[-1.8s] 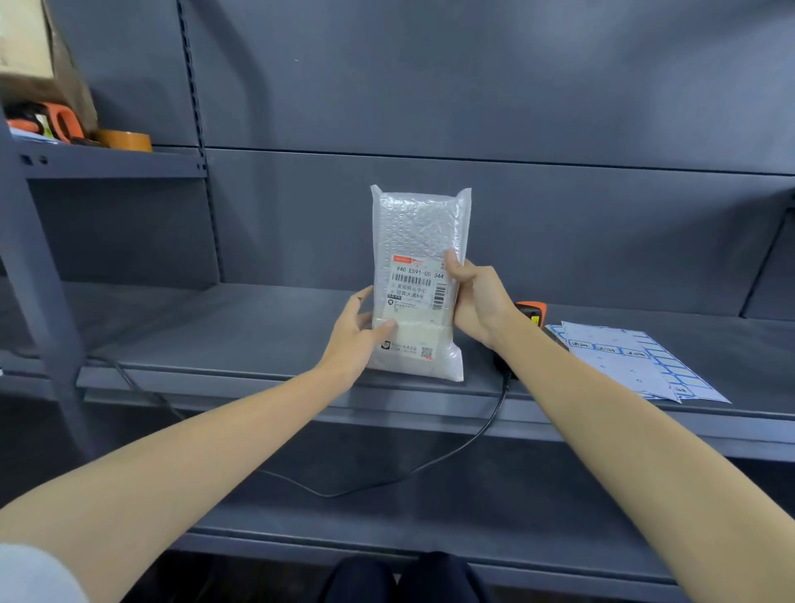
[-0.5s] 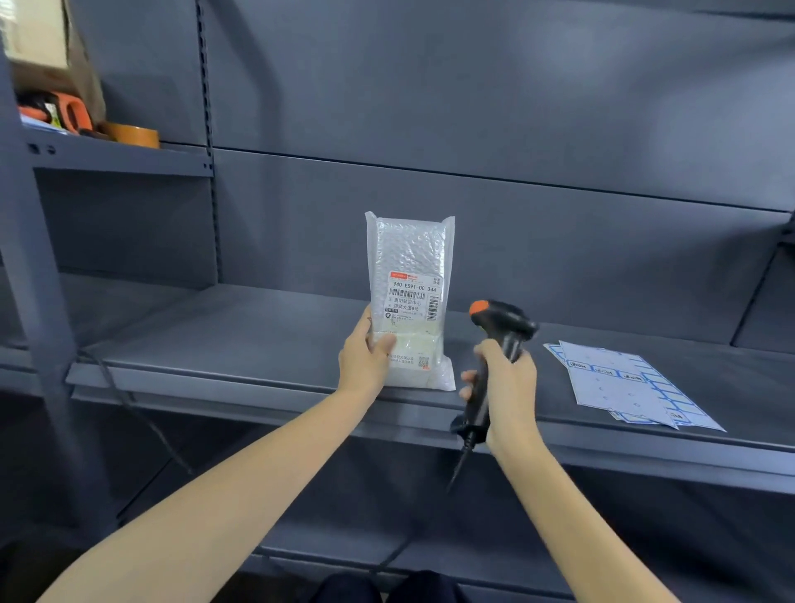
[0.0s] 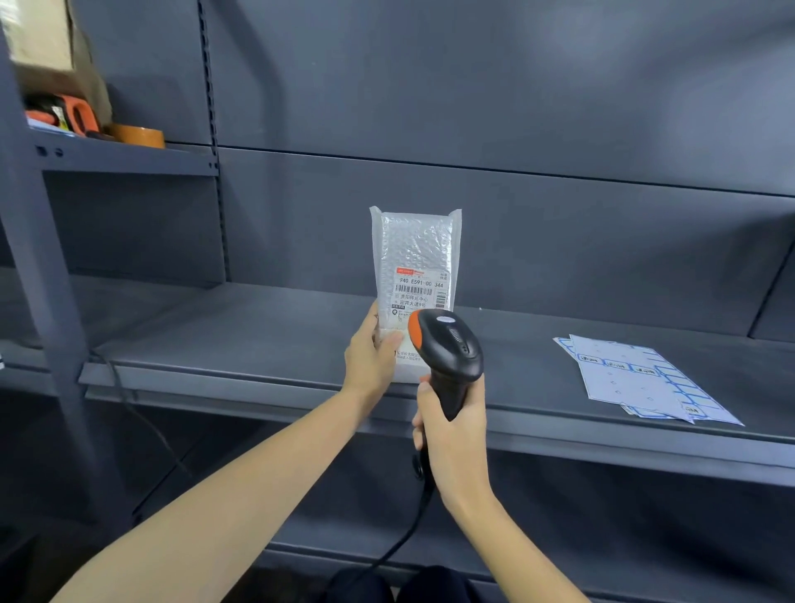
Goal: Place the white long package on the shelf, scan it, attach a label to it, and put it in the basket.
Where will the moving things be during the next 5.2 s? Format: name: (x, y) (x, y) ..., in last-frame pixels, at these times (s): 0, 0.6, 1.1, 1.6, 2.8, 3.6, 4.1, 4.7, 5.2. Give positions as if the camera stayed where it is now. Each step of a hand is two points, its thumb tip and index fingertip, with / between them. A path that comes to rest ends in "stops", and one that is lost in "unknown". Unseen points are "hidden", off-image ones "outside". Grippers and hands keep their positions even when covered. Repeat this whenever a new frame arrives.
long white bubble-wrap package: (415, 293) (417, 297) (416, 298) (436, 327) (480, 377) stops
black and orange barcode scanner: (447, 373) (494, 350) (528, 338) (528, 345) (516, 346) stops
white label backing sheet: (624, 375) (624, 375) (624, 375) (624, 375) (504, 313) (417, 339) (419, 330) (412, 343) (337, 342)
small blue-bordered label: (643, 369) (643, 369) (643, 369) (643, 369) (530, 264) (452, 319) (457, 316) (454, 301) (449, 315)
small blue-bordered label: (617, 364) (617, 364) (617, 364) (617, 364) (494, 273) (420, 318) (427, 315) (406, 310) (331, 309)
left hand: (399, 331)/(399, 300) (396, 335)/(394, 301) (397, 334)/(390, 302) (421, 332)/(406, 324) (442, 281)/(432, 298) (421, 328)/(419, 312) (425, 324)/(421, 302) (403, 319)/(398, 299) (331, 317)/(325, 304)
right hand: (422, 383)/(430, 376) (470, 354)/(481, 351) (513, 352)/(527, 342) (517, 339)/(531, 353) (528, 291)/(532, 273) (444, 331)/(441, 311) (449, 323)/(443, 320) (466, 303)/(461, 304) (456, 309)/(453, 317)

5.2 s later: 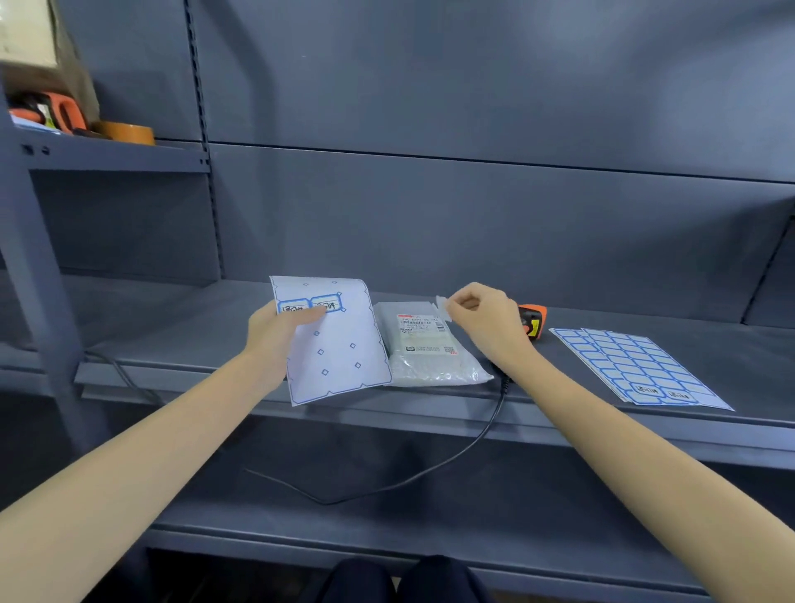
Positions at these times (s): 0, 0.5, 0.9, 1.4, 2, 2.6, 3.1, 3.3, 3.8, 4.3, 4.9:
long white bubble-wrap package: (425, 343) (425, 343) (425, 343) (427, 344) (433, 330) (653, 341) outside outside outside outside outside
white label backing sheet: (332, 336) (328, 338) (372, 316) (607, 285) (625, 364) (698, 392) stops
small blue-bordered label: (443, 307) (421, 338) (430, 338) (428, 339) (432, 335) (649, 356) outside outside outside outside hidden
small blue-bordered label: (325, 303) (322, 307) (363, 284) (598, 276) (616, 356) (620, 358) stops
left hand: (325, 311)/(319, 298) (323, 314)/(316, 304) (366, 294)/(357, 285) (434, 325)/(393, 320) (427, 346)/(391, 315) (637, 377)/(605, 325) outside outside outside outside outside
right hand: (450, 302)/(448, 309) (422, 338)/(424, 346) (442, 271)/(432, 287) (627, 288)/(636, 284) (644, 361)/(667, 353) outside outside outside outside outside outside

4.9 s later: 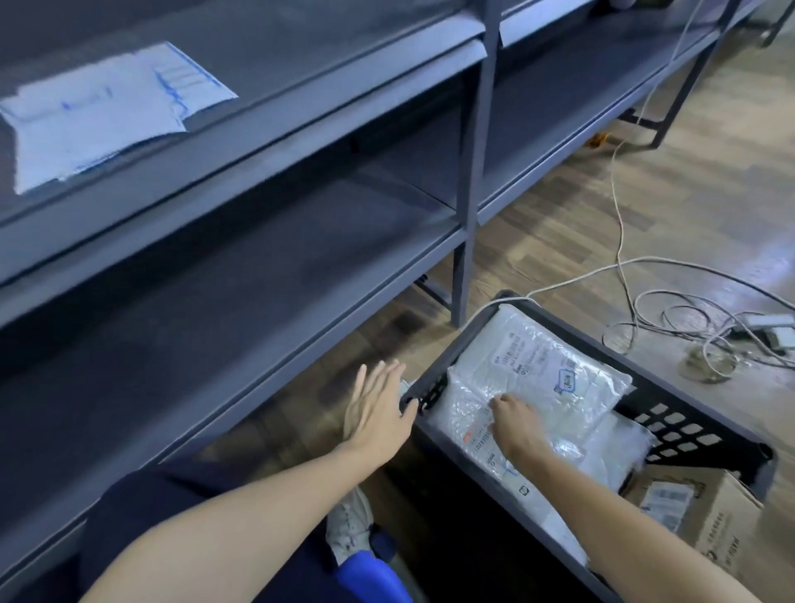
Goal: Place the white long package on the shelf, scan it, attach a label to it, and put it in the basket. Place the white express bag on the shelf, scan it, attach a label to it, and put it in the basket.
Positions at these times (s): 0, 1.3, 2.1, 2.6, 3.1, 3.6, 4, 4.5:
left hand: (414, 389)/(402, 351) outside outside outside outside unknown
right hand: (503, 420)/(493, 411) outside outside outside outside outside outside outside

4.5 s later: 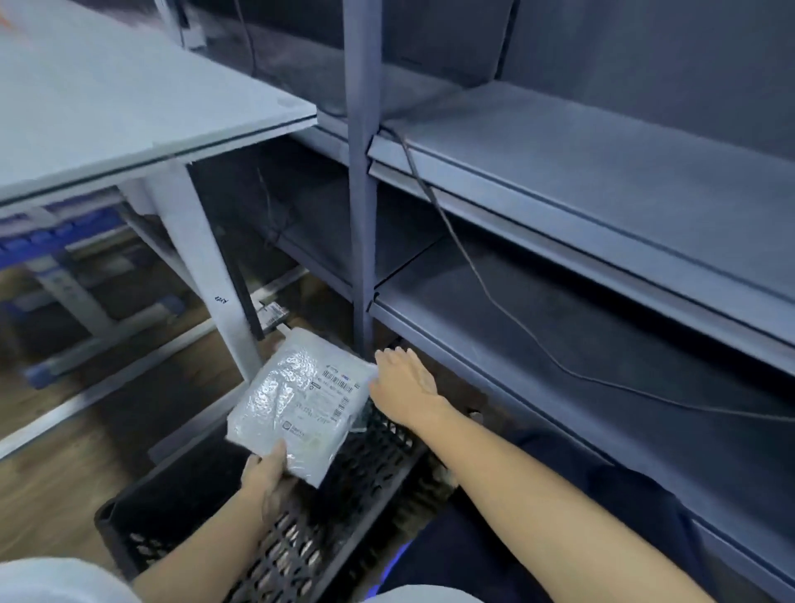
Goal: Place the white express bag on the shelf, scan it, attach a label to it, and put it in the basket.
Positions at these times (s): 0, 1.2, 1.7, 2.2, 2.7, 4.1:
square white express bag: (303, 404) outside outside outside outside outside
left hand: (289, 441)/(283, 441) (691, 114)/(681, 102) outside/(724, 50) outside outside outside
right hand: (377, 372)/(381, 356) outside outside outside outside outside

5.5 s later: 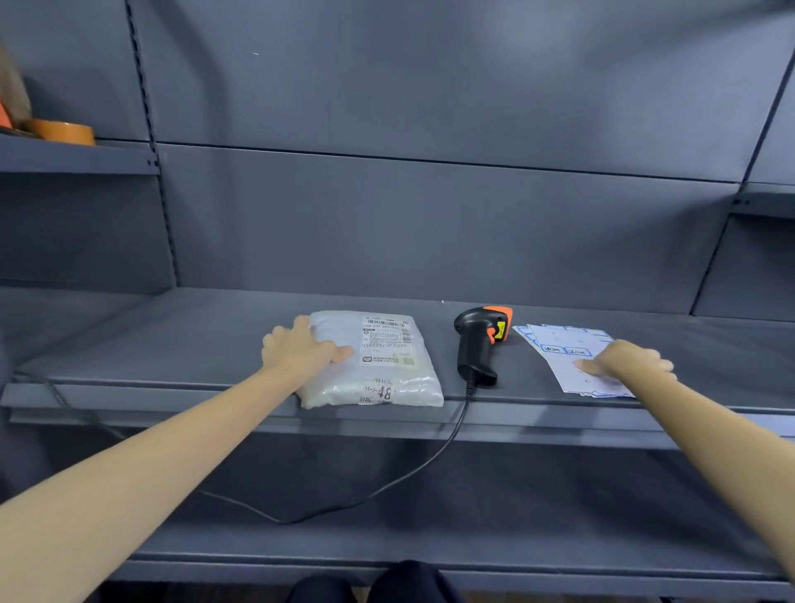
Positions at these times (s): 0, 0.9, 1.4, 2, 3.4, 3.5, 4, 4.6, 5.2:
white label backing sheet: (579, 358) (429, 316) (407, 352) (398, 349) (316, 317) (351, 308) (579, 315) (582, 363) (569, 358)
square white express bag: (369, 358) (327, 344) (327, 344) (327, 344) (327, 344) (327, 344) (372, 359) (383, 345) (726, 426)
small blue-bordered label: (575, 352) (430, 293) (414, 321) (414, 315) (395, 355) (396, 355) (398, 355) (411, 353) (758, 457)
left hand: (349, 345)/(306, 326) (420, 308)/(418, 309) (395, 337)/(397, 325) (388, 330)/(390, 326) (293, 296)/(280, 283) (329, 286)/(318, 271) (338, 323)/(290, 321) (352, 313)/(320, 300) (655, 381)/(618, 354)
right hand: (579, 366)/(619, 367) (431, 332)/(450, 306) (410, 335)/(409, 316) (419, 307)/(414, 317) (398, 276)/(389, 298) (395, 263)/(387, 289) (604, 320)/(607, 323) (613, 362)/(635, 334) outside

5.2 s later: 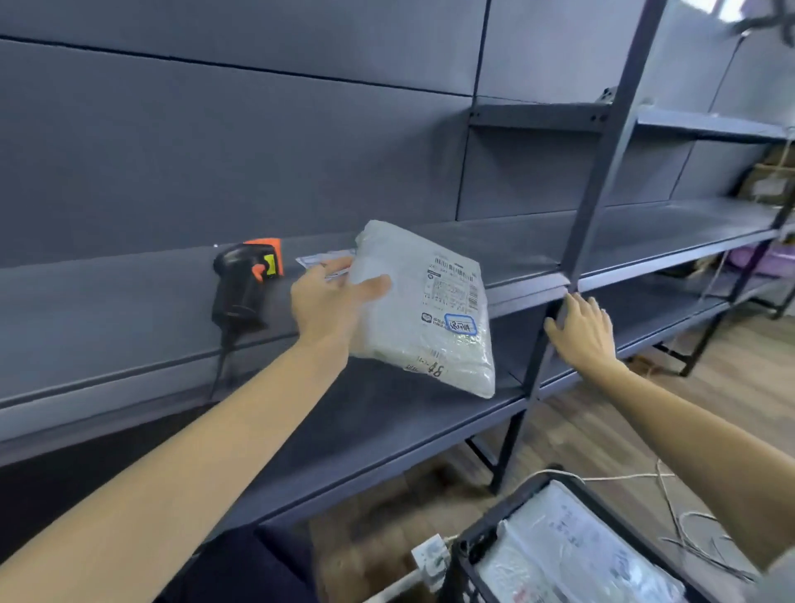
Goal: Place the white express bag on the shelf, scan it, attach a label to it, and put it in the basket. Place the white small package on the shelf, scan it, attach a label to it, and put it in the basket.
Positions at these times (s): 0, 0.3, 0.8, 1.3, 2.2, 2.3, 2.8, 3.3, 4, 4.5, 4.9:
square white express bag: (420, 307) (544, 390) (559, 519) (629, 537) (591, 539) (593, 533) (550, 529) (550, 529) hidden hidden hidden
small blue-bordered label: (460, 324) (576, 423) (591, 549) (671, 555) (632, 537) (628, 536) (617, 537) hidden hidden hidden hidden
left hand: (392, 281)/(364, 263) (515, 364)/(488, 339) (534, 494)/(511, 473) (496, 533)/(481, 525) (478, 519)/(465, 488) (463, 514)/(448, 483) (304, 460)/(283, 437) (98, 553)/(65, 539) outside outside outside
right hand: (551, 320)/(572, 299) (613, 421)/(633, 405) (609, 517)/(573, 527) (640, 516)/(630, 532) (592, 526)/(586, 521) (575, 510)/(571, 499) (375, 458)/(384, 432) (177, 511)/(202, 476) outside outside outside

